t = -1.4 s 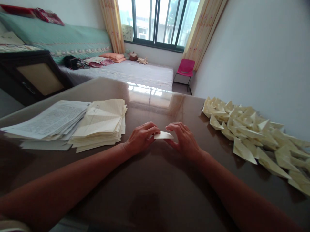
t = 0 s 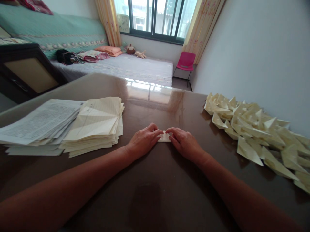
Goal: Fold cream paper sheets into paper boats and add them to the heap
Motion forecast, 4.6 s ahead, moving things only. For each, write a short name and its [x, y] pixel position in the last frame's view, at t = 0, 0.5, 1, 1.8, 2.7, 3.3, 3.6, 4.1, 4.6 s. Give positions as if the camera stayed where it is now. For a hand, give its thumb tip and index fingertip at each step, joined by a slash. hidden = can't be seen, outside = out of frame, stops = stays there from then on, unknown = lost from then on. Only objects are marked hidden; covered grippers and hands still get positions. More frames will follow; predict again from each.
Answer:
cream paper boat: [165, 137] [164, 137] [163, 138] [164, 136] [163, 136] [163, 140] [165, 139] [163, 143] [165, 145]
left hand: [160, 137]/[163, 134] [156, 144]/[160, 139] [158, 151]/[160, 138] [155, 138]/[159, 129] [164, 140]/[167, 129] [161, 142]/[168, 135] [163, 142]/[167, 133] [159, 142]/[160, 138] [159, 146]/[160, 147]
right hand: [170, 136]/[167, 133] [174, 147]/[167, 139] [175, 147]/[169, 138] [169, 135]/[169, 140] [167, 136]/[168, 130] [163, 143]/[161, 134] [165, 141]/[162, 136] [167, 141]/[165, 138] [169, 145]/[164, 141]

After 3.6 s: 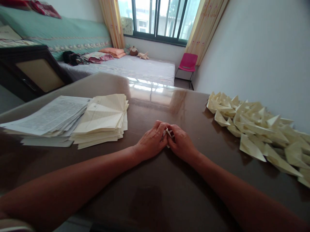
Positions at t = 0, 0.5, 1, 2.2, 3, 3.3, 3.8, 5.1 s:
left hand: [166, 137]/[170, 129] [162, 137]/[163, 133] [162, 141]/[163, 142] [165, 152]/[170, 148] [165, 137]/[164, 137] [164, 135]/[163, 136] [164, 132]/[163, 134] [157, 135]/[156, 135]
right hand: [168, 136]/[165, 132] [170, 136]/[168, 134] [171, 140]/[167, 137] [169, 137]/[170, 136] [168, 136]/[168, 136] [167, 137]/[167, 136] [168, 133]/[169, 134] [169, 140]/[168, 130]

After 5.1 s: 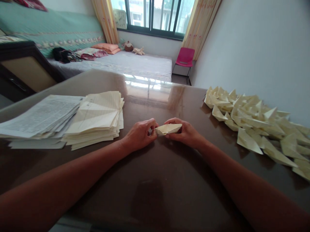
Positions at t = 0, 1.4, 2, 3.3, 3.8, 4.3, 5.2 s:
cream paper boat: [168, 130] [166, 134] [163, 134] [165, 135] [165, 133] [168, 122] [269, 136]
left hand: [155, 132]/[154, 132] [160, 135]/[160, 135] [161, 135]/[159, 135] [159, 139]/[159, 142] [159, 138]/[160, 138] [158, 131]/[160, 123] [157, 132]/[158, 131]
right hand: [166, 137]/[165, 126] [165, 137]/[164, 134] [165, 134]/[166, 136] [166, 134]/[170, 136] [166, 134]/[169, 135] [169, 124]/[170, 125] [263, 137]/[262, 139]

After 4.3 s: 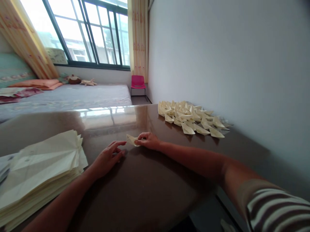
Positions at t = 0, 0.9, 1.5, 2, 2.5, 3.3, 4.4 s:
cream paper boat: [134, 140] [196, 123] hidden hidden hidden hidden hidden
cream lined paper sheet: [40, 164] [40, 164] [40, 164] [40, 164] [40, 164] [47, 162] [128, 148]
left hand: [126, 151]/[127, 144] [127, 153]/[128, 152] [127, 154]/[129, 154] [128, 155]/[132, 155] [83, 165]/[87, 151] [49, 164]/[53, 165] [112, 141]/[123, 146]
right hand: [135, 142]/[138, 142] [193, 124]/[194, 126] [192, 118]/[192, 120] [140, 143]/[139, 144] [142, 144]/[139, 145] [142, 144]/[139, 145] [137, 147]/[144, 149]

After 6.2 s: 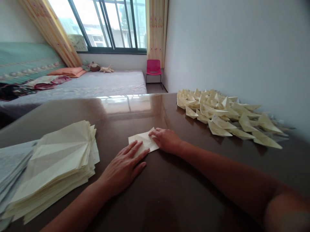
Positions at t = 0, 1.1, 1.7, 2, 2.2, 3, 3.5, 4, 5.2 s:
cream lined paper sheet: [144, 142] [145, 144] [139, 148] [147, 155] [146, 159] [143, 149] [145, 148] [146, 147] [148, 148]
left hand: [144, 165]/[150, 150] [142, 160]/[141, 145] [137, 158]/[141, 151] [140, 160]/[145, 154] [135, 166]/[146, 161] [129, 166]/[139, 161] [148, 177]/[149, 152] [147, 177]/[149, 153] [145, 176]/[147, 155]
right hand: [154, 138]/[150, 136] [152, 154]/[150, 138] [151, 154]/[151, 154] [157, 158]/[153, 157] [159, 160]/[155, 163] [153, 144]/[159, 145] [153, 144]/[158, 144] [154, 141]/[157, 142] [161, 159]/[159, 156]

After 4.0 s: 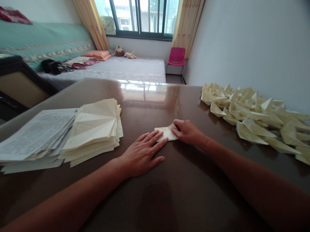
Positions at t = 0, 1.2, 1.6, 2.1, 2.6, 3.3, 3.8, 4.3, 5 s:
cream lined paper sheet: [166, 133] [167, 133] [168, 133] [167, 133] [164, 130] [163, 127] [166, 133] [165, 135] [162, 133]
left hand: [163, 159]/[168, 139] [161, 158]/[165, 141] [158, 153]/[163, 144] [157, 148]/[161, 141] [158, 147]/[165, 136] [154, 133]/[154, 119] [158, 145]/[164, 138] [158, 146]/[164, 138] [154, 141]/[161, 133]
right hand: [173, 129]/[175, 131] [178, 147]/[175, 144] [172, 148]/[165, 138] [180, 143]/[179, 145] [168, 136]/[168, 112] [171, 122]/[172, 125] [172, 126]/[170, 118] [169, 133]/[165, 122] [166, 150]/[159, 136]

